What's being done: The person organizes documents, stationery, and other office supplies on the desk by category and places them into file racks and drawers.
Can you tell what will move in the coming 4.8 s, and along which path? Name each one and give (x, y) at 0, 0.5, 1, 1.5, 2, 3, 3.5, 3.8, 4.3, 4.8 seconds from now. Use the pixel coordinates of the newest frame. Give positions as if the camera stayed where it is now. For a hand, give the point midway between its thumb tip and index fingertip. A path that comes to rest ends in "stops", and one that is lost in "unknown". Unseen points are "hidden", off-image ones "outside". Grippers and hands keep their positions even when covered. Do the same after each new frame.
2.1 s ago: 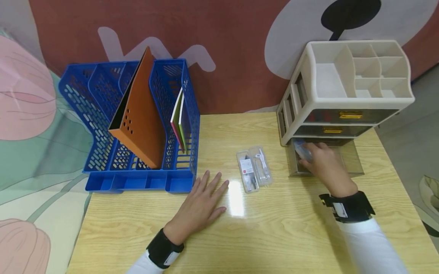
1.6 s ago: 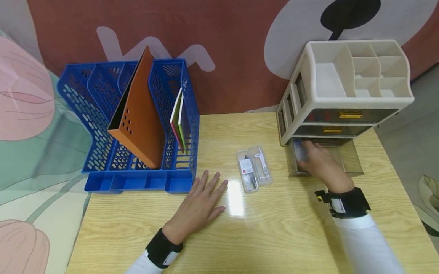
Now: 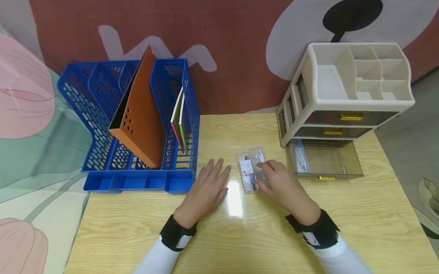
clear compass case with white and red label: (247, 173) (246, 170) (245, 169) (237, 173) (235, 182) (240, 180) (243, 175) (249, 175) (254, 178) (272, 176)
left hand: (230, 178) (233, 176) (225, 173) (222, 173) (224, 181) (227, 181) (232, 180) (239, 182) (249, 187) (243, 190)
right hand: (259, 173) (249, 178) (246, 179) (242, 184) (241, 186) (254, 175) (263, 173) (255, 178) (262, 175) (281, 172)

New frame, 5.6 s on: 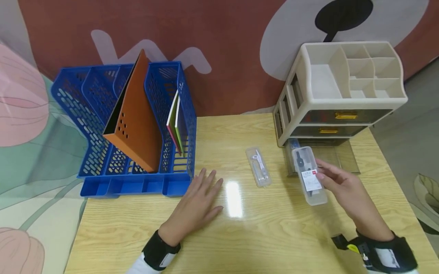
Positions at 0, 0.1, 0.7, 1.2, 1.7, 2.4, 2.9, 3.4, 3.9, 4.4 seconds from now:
clear compass case with white and red label: (309, 176) (314, 175) (329, 162) (322, 154) (314, 155) (309, 155) stops
left hand: (223, 194) (221, 194) (221, 196) (220, 199) (220, 199) (221, 199) (219, 196) (221, 188) (222, 183) (228, 179)
right hand: (320, 166) (323, 164) (334, 153) (328, 146) (320, 146) (316, 150) (319, 153) (304, 157) (280, 167) (265, 169)

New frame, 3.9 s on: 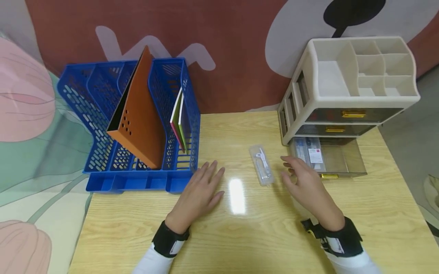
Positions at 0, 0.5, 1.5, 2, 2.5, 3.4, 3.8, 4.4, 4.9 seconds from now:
clear plastic case with white compass: (262, 165) (262, 164) (254, 169) (252, 179) (247, 183) (249, 178) (252, 178) (255, 179) (271, 179)
left hand: (225, 181) (231, 178) (235, 173) (237, 170) (244, 178) (243, 180) (247, 181) (251, 184) (239, 179)
right hand: (284, 166) (269, 167) (265, 175) (266, 179) (263, 178) (268, 166) (266, 169) (267, 170) (280, 169)

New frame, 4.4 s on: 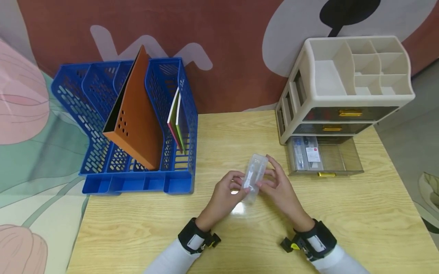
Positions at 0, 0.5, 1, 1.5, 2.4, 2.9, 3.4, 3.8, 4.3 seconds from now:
clear plastic case with white compass: (253, 179) (269, 178) (296, 176) (321, 170) (335, 154) (331, 153) stops
left hand: (250, 183) (237, 179) (230, 184) (226, 187) (218, 192) (218, 195) (220, 196) (222, 190) (227, 189)
right hand: (265, 169) (278, 168) (303, 167) (327, 159) (341, 145) (338, 144) (335, 148) (336, 157) (337, 161)

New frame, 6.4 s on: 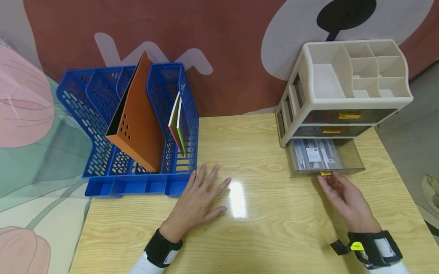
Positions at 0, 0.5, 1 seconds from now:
translucent drawer with gold handle: (326, 157) (323, 150) (320, 143)

